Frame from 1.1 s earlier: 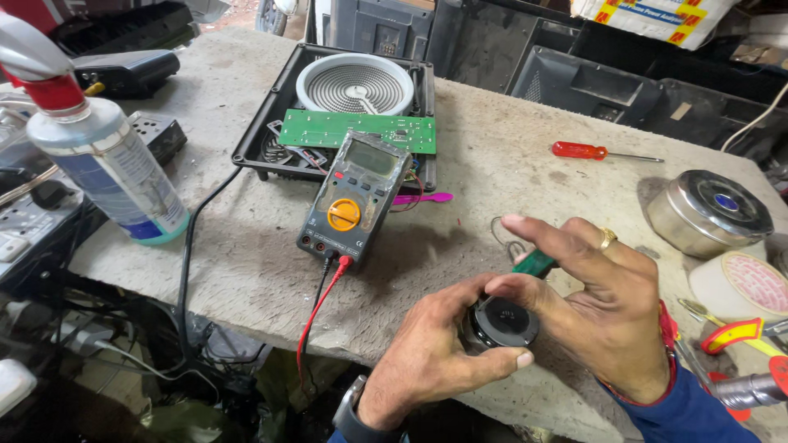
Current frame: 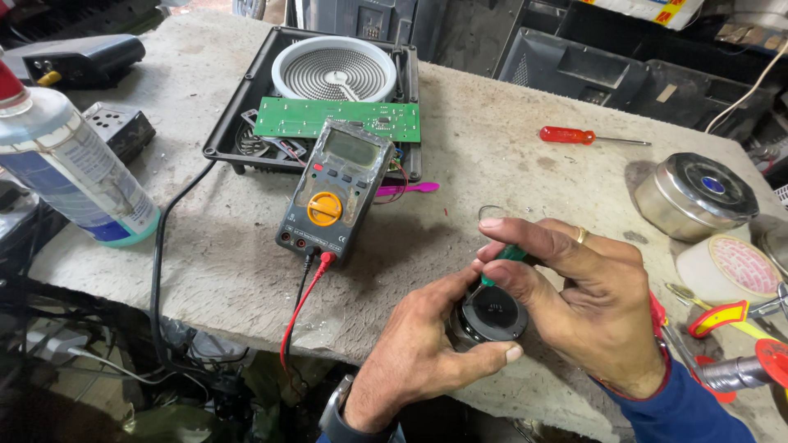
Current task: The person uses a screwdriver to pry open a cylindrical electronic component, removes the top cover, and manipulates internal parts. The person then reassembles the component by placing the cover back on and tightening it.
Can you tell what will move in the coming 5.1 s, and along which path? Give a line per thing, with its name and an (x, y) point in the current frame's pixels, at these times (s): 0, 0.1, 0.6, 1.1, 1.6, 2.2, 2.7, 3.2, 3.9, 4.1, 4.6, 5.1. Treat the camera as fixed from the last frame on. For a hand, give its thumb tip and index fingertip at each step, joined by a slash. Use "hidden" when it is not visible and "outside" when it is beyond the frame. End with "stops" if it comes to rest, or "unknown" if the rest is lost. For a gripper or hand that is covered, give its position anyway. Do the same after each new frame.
small green-handled screwdriver: (505, 260) (506, 263) (563, 287) (559, 284) (586, 312) (569, 314) (568, 297) (589, 298) (562, 301) (571, 298) (555, 301) (657, 255)
left hand: (513, 356)/(491, 266) (515, 358)/(496, 261) (510, 354)/(491, 272) (512, 355)/(490, 273) (514, 357)/(489, 272) (513, 363)/(491, 277) (514, 359)/(488, 275) (510, 360)/(492, 280) (511, 361)/(492, 279) (512, 359)/(493, 273) (512, 362)/(491, 277) (500, 364)/(474, 247)
right hand: (490, 274)/(490, 221) (491, 272)/(494, 219) (568, 287)/(564, 235) (563, 289)/(559, 238) (564, 329)/(585, 256) (564, 310)/(587, 252) (567, 315)/(579, 247) (560, 308)/(581, 243) (551, 323)/(557, 237) (542, 318)/(558, 240) (545, 323)/(544, 263) (636, 272)/(656, 245)

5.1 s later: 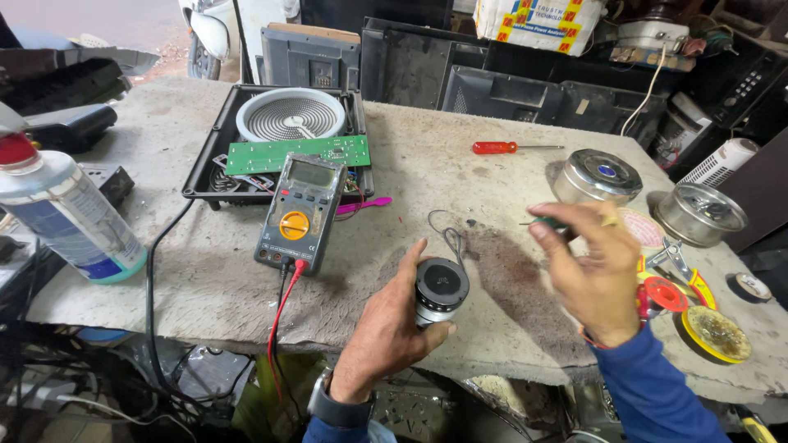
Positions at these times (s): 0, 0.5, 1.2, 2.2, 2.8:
black and silver cylindrical speaker: (440, 289) (443, 301) (441, 299) (467, 291) (470, 303)
small green-handled screwdriver: (548, 223) (484, 247) stops
left hand: (451, 328)/(418, 238) (453, 340)/(435, 268) (454, 340)/(436, 269) (490, 322)/(445, 253) (490, 328)/(449, 270)
right hand: (532, 235)/(539, 213) (469, 286)/(461, 272) (466, 277)/(460, 270) (503, 261)/(483, 267) (471, 338)/(478, 290)

